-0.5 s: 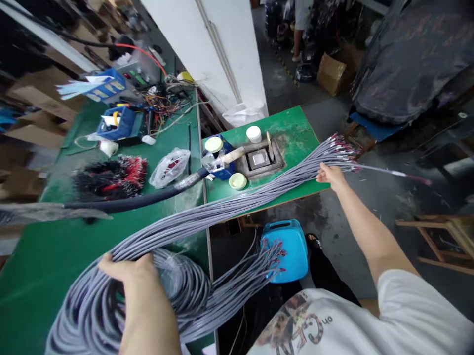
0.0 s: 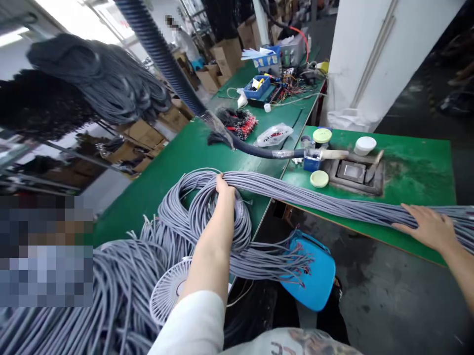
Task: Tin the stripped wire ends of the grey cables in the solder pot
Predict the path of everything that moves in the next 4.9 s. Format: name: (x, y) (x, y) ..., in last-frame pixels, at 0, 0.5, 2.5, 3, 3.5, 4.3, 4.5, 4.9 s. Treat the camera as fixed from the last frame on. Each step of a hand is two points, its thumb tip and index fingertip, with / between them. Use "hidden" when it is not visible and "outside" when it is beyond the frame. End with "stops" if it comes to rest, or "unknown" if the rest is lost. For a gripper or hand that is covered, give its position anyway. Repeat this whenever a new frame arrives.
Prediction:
long bundle of grey cables: (296, 195) (287, 191) (284, 183) (284, 183) (276, 187) (274, 190) (272, 194) (273, 195)
right hand: (391, 221)/(399, 206) (377, 224)/(385, 206) unknown

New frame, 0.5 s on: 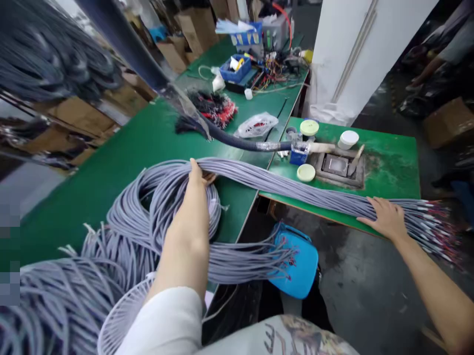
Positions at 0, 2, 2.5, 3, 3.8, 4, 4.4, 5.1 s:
long bundle of grey cables: (274, 183) (270, 175) (270, 175) (262, 179) (260, 182) (258, 187) stops
wooden-handled metal scraper: (355, 161) (355, 161) (355, 161) (355, 161) (355, 161) (355, 161) (355, 161) (367, 151)

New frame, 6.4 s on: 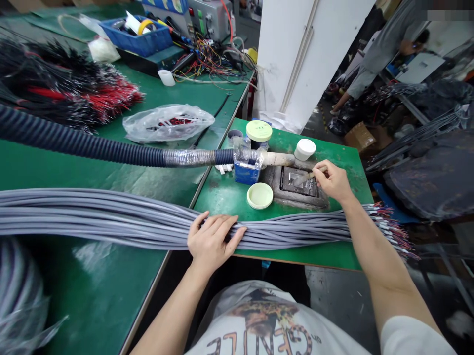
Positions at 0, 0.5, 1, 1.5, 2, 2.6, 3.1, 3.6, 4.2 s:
wooden-handled metal scraper: (312, 175) (313, 178) (310, 172) (307, 169) (311, 174) (322, 181) (313, 176) stops
left hand: (241, 228)/(239, 219) (241, 228)/(239, 219) (241, 227)/(239, 219) (241, 228)/(239, 219) (241, 228)/(239, 219) (241, 227)/(240, 220) (238, 227)/(237, 224) (224, 222)/(220, 226) (229, 225)/(230, 217)
right hand: (315, 171)/(315, 172) (319, 172)/(319, 173) (318, 167)/(317, 168) (307, 165)/(306, 166) (316, 166)/(316, 167) (327, 168)/(328, 168) (343, 199)/(340, 194) (346, 223)/(341, 221) (348, 223)/(345, 209)

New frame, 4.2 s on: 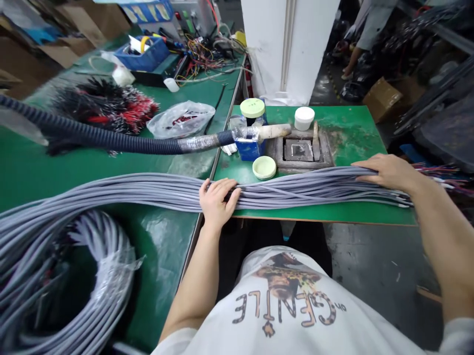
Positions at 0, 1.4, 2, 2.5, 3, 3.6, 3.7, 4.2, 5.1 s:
single grey cable with stripped end: hidden hidden (347, 233) (319, 228) (308, 228) (308, 223) (307, 222) (305, 221) (313, 222)
left hand: (238, 190)/(238, 184) (320, 224)/(322, 207) (331, 237)/(327, 231) (300, 224)/(301, 215) (289, 213)/(287, 215) (288, 212)/(287, 212) (289, 217)/(288, 215) (290, 206)/(290, 205) (304, 220)/(304, 216)
right hand: (356, 180)/(353, 168) (340, 225)/(332, 222) (367, 232)/(350, 229) (318, 234)/(311, 232) (310, 235)/(303, 233) (308, 229)/(301, 226) (307, 230)/(300, 225) (305, 227)/(302, 222) (308, 214)/(310, 233)

